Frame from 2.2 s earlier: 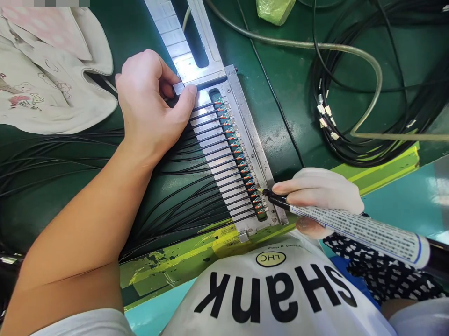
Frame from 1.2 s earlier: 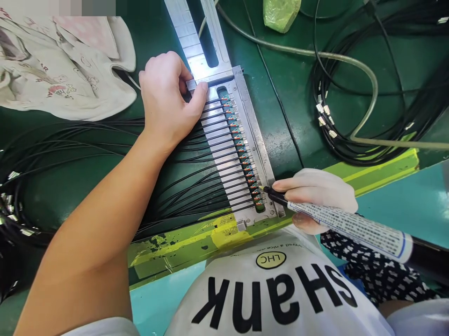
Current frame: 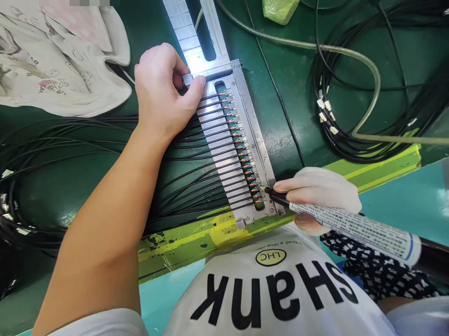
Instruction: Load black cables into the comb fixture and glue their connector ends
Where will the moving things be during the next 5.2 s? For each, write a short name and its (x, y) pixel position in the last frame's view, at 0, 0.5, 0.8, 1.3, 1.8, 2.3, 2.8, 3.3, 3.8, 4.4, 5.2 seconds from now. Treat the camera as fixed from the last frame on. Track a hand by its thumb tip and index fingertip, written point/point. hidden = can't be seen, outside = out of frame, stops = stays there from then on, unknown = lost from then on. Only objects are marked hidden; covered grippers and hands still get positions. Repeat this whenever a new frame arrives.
glue dispenser pen: (351, 225) (347, 222) (348, 222) (350, 226) (356, 238) (353, 233) (355, 233) (353, 232) (353, 231) (355, 233) (355, 241)
right hand: (295, 217)/(287, 204) (290, 215)/(284, 200) (291, 213)/(286, 200) (293, 218)/(286, 202) (301, 230)/(291, 211) (296, 225)/(289, 207) (297, 227)/(288, 208) (298, 225)/(287, 207) (295, 225)/(289, 206) (297, 228)/(290, 208) unknown

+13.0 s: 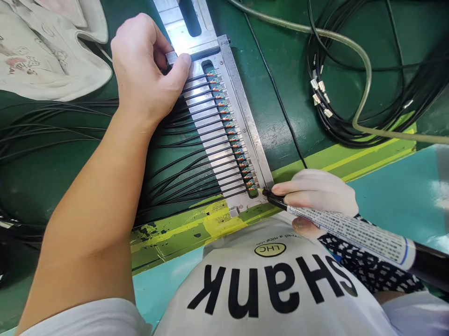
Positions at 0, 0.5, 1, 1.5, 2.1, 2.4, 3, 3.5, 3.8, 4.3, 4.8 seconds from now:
glue dispenser pen: (347, 229) (347, 228) (350, 231) (350, 232) outside hidden hidden hidden hidden hidden hidden
metal comb fixture: (227, 131) (227, 131) (227, 131) (227, 131) (227, 131) (227, 131) (227, 131) (227, 131) (227, 131) (226, 155) (226, 165)
left hand: (184, 70)/(168, 63) (183, 69)/(167, 62) (184, 59)/(165, 59) (183, 58)/(163, 59) outside outside (191, 181)/(186, 132) (228, 180)/(205, 112) (176, 157)/(162, 121) (164, 152)/(152, 118) (161, 148)/(150, 117)
right hand: (284, 222)/(280, 203) (291, 221)/(283, 206) (294, 223)/(284, 209) (291, 227)/(282, 209) outside unknown

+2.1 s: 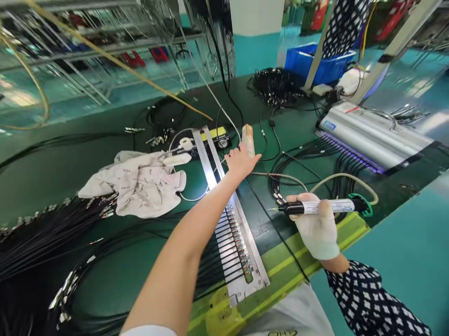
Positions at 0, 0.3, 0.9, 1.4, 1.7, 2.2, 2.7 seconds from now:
glue dispenser pen: (323, 207) (346, 177) (295, 177) (256, 157) hidden hidden hidden
tape-wrapped holder bottle: (248, 141) (253, 145) (239, 240) (239, 217) (239, 198) (239, 174) (238, 157)
left hand: (257, 156)/(243, 146) (244, 170)/(237, 150) (211, 257)/(214, 231) (229, 253)/(221, 222) (205, 243)/(203, 225) (198, 241)/(197, 223) (198, 238)/(197, 222)
right hand: (326, 199)/(303, 198) (354, 166)/(324, 168) (272, 180)/(255, 182) (237, 190)/(237, 186) unknown

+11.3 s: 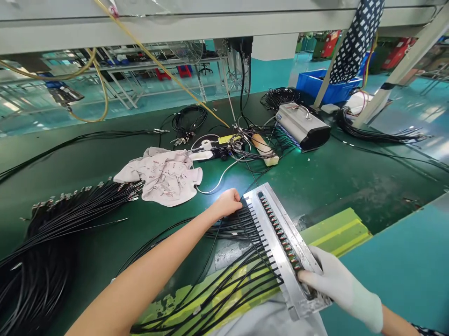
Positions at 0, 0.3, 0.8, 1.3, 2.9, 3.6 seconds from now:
metal comb fixture: (284, 247) (293, 252) (287, 242) (283, 238) (256, 222) (252, 218)
bundle of black cables with white tags: (210, 271) (215, 278) (208, 279) (208, 267) (168, 272) (168, 272)
single black cable: (237, 203) (238, 207) (217, 226) (216, 282) outside (235, 286)
left hand: (240, 209)/(242, 203) (245, 205)/(250, 199) (217, 230)/(216, 229) (220, 289)/(207, 293) (136, 256)/(132, 262) (229, 215)/(231, 208)
right hand: (299, 272)/(297, 266) (309, 279)/(305, 270) (302, 267)/(300, 261) (297, 261)/(295, 257) (265, 243)/(281, 236) (221, 109)/(225, 112)

